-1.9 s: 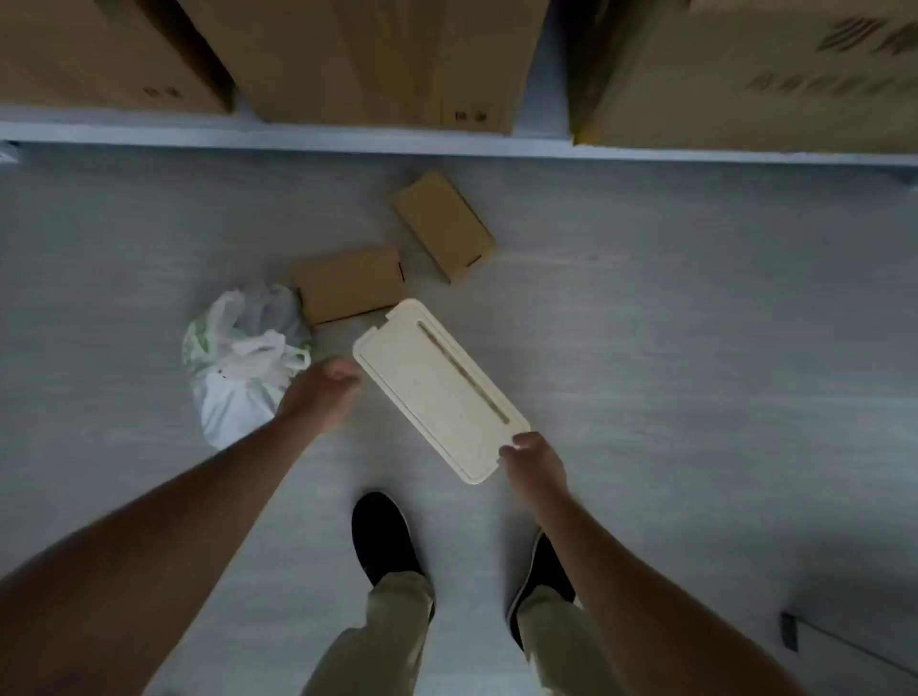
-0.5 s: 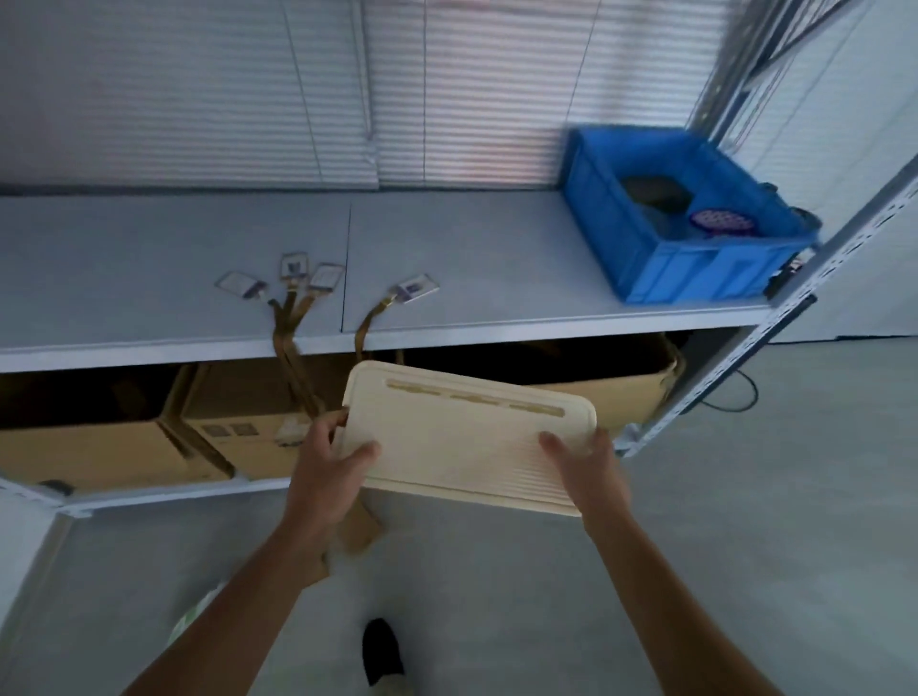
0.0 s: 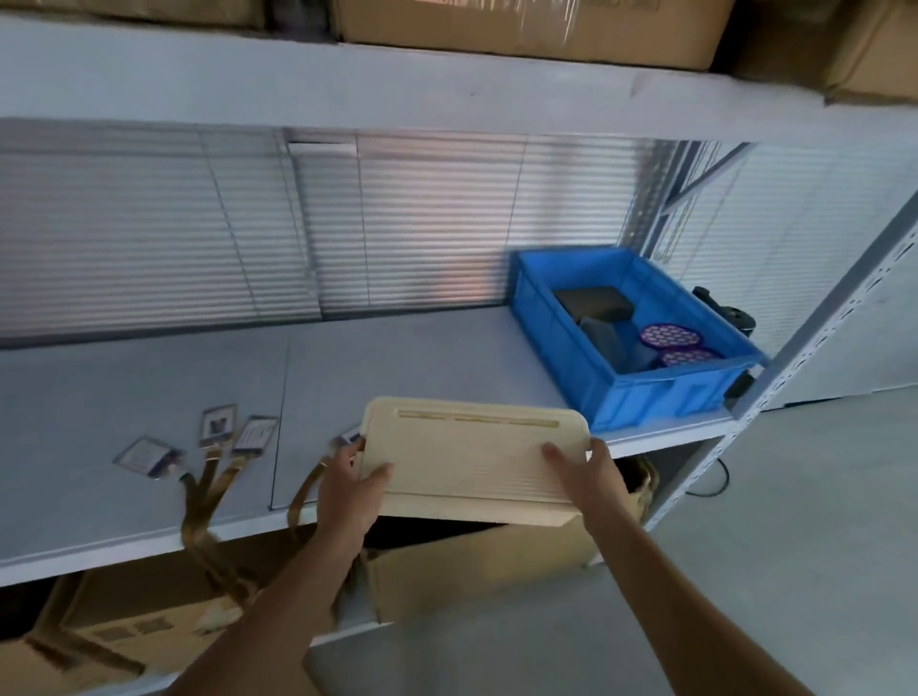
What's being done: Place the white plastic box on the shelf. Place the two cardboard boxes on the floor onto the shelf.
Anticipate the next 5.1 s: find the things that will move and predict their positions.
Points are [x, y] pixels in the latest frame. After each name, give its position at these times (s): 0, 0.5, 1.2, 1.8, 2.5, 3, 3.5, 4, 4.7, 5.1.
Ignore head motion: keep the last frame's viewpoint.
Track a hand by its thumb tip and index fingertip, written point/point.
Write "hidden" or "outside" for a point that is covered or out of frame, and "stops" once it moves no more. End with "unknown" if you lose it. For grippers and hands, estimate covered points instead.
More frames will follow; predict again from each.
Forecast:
white plastic box with lid: [473, 459] [477, 397] [467, 365] [455, 310] [452, 305] stops
left hand: [390, 461]/[367, 440] [432, 400]/[401, 386] [435, 387]/[425, 368] [416, 311]/[411, 300] [406, 330]/[402, 322] outside outside outside outside outside
right hand: [544, 440]/[580, 441] [528, 378]/[554, 369] [510, 378]/[515, 352] [493, 306]/[497, 293] [492, 319]/[497, 307] [302, 641]/[307, 645] outside outside/[296, 686] outside outside

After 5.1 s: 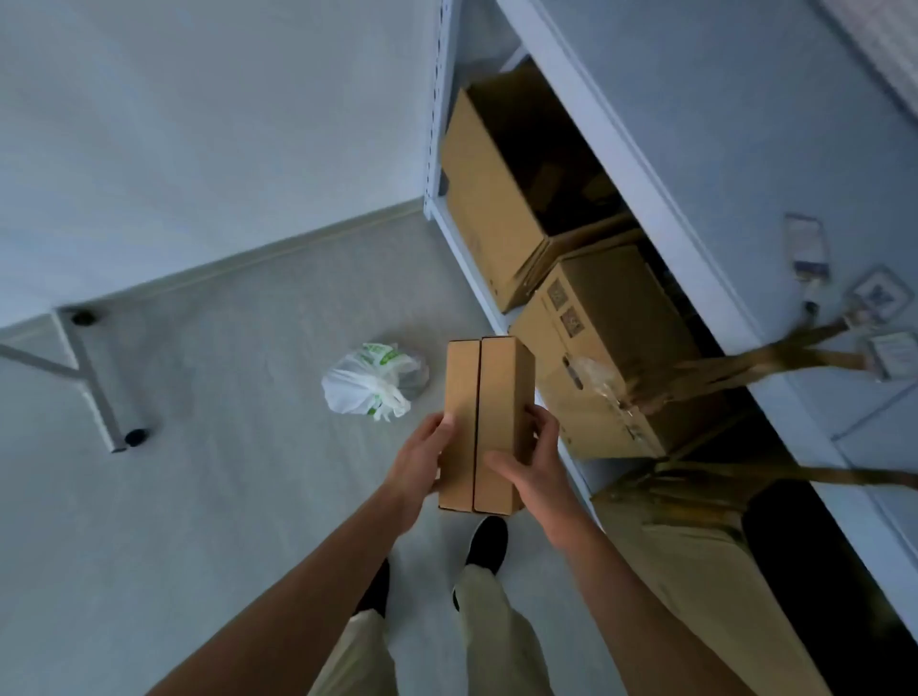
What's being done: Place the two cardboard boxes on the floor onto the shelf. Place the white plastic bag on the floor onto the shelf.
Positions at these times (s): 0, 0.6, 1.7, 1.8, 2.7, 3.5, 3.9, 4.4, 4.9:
small cardboard box: [460, 425] [743, 510] outside outside outside outside outside stops
small cardboard box: [503, 425] [862, 586] hidden hidden outside outside outside stops
left hand: [452, 413]/[466, 416] [772, 561]/[745, 547] outside outside outside outside [814, 572]/[824, 585] [367, 457]/[367, 462] [394, 380]/[389, 395]
right hand: [482, 455]/[522, 405] [875, 628]/[754, 530] outside outside outside outside outside [462, 445]/[464, 455] [400, 378]/[395, 356]

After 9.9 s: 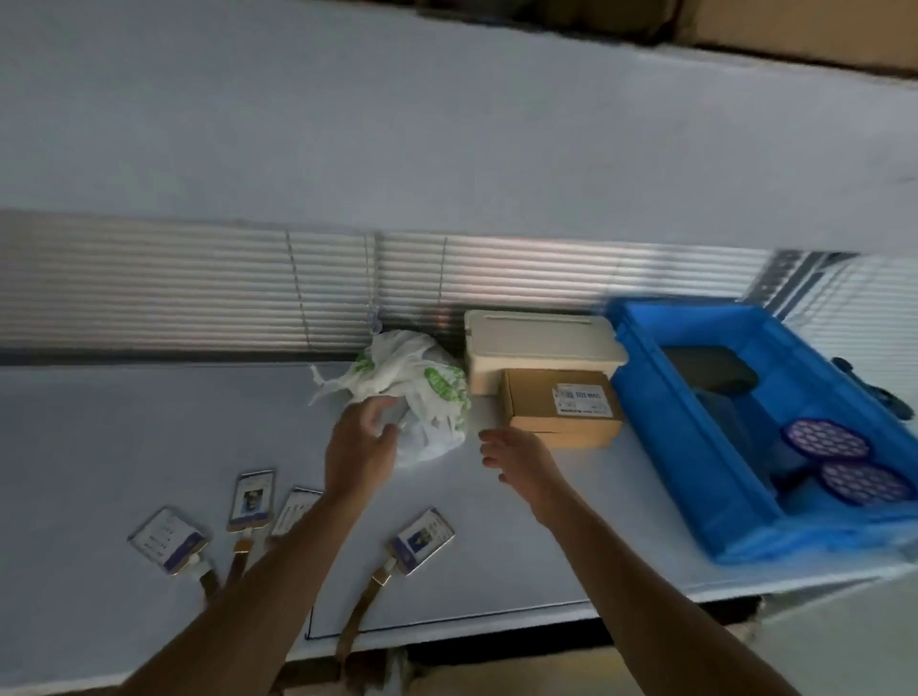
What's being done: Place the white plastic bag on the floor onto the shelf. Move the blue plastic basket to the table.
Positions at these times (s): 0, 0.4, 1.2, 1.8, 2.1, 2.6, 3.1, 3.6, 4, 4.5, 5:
blue plastic basket: [760, 423] [760, 423] [785, 466] [850, 663] outside hidden hidden hidden hidden hidden hidden
left hand: [395, 427]/[396, 403] [638, 476]/[636, 474] [755, 480]/[706, 475] [752, 592]/[739, 584] outside unknown
right hand: [487, 447]/[474, 443] [827, 562]/[818, 568] [869, 534]/[870, 558] outside outside unknown

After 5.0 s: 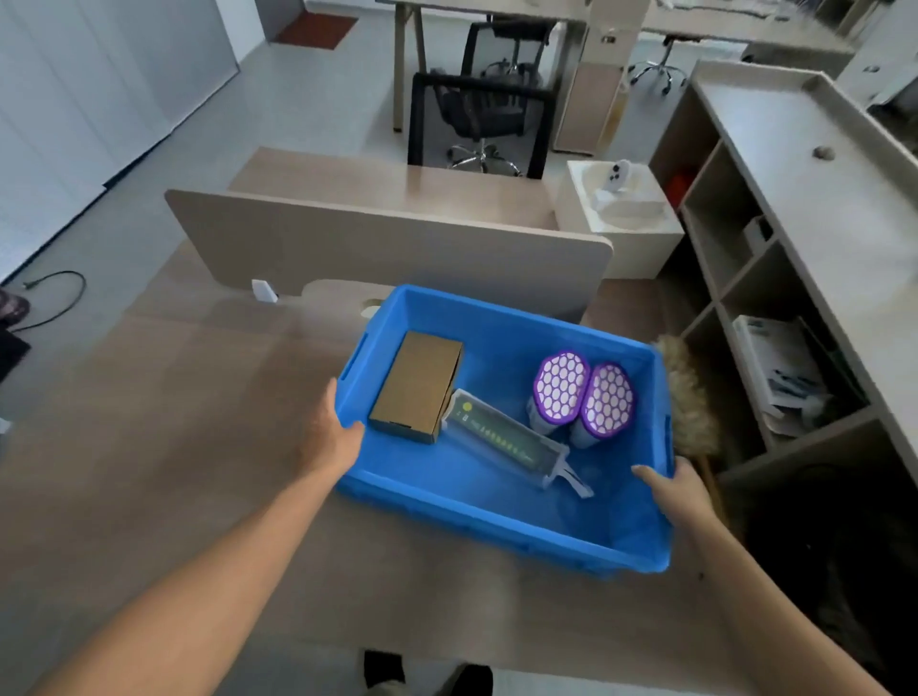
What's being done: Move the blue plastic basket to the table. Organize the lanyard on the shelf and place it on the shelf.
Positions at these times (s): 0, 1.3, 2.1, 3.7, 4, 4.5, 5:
blue plastic basket: [502, 426] [521, 397] [517, 403] hidden hidden hidden hidden
left hand: [356, 424]/[332, 380] [383, 450]/[347, 411] [296, 604]/[296, 583] outside outside unknown
right hand: [630, 466]/[653, 465] [673, 475]/[687, 463] [557, 549]/[556, 552] outside outside outside outside

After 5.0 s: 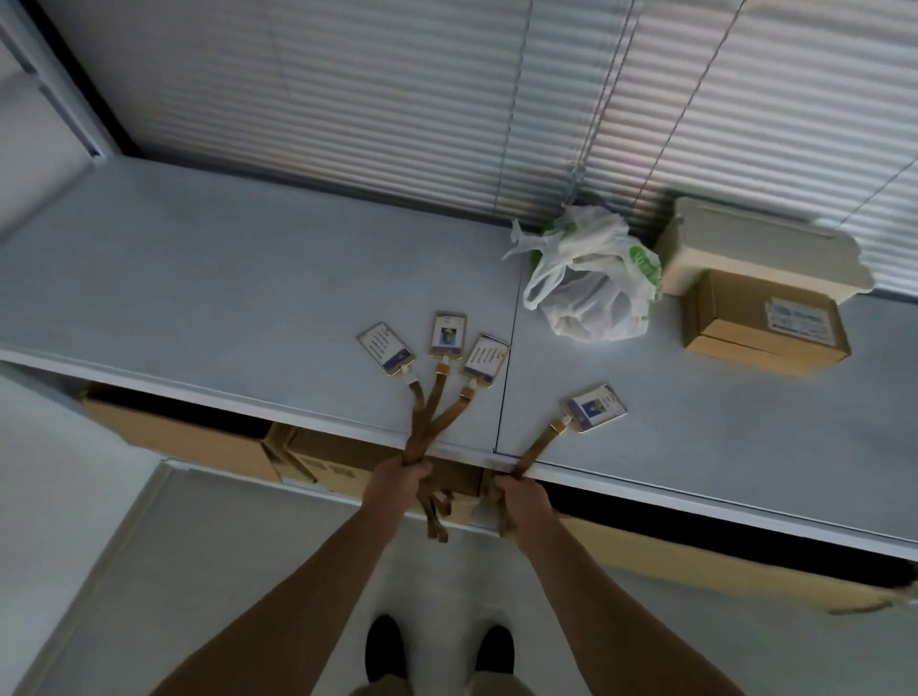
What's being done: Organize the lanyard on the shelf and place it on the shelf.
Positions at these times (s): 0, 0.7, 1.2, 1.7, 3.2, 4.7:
bunch of brown lanyards with ID badges: [435, 399] [457, 401] [510, 416] [570, 391] [467, 292] [492, 293]
left hand: [430, 462]/[428, 474] [469, 463]/[469, 464] [448, 408]/[457, 374] [575, 327]/[605, 407] [401, 346]/[418, 327] [453, 253]/[440, 239]
right hand: [494, 483]/[494, 491] [443, 428]/[456, 444] [514, 401]/[517, 405] [601, 317]/[596, 338] [504, 229]/[498, 227] [486, 332]/[498, 311]

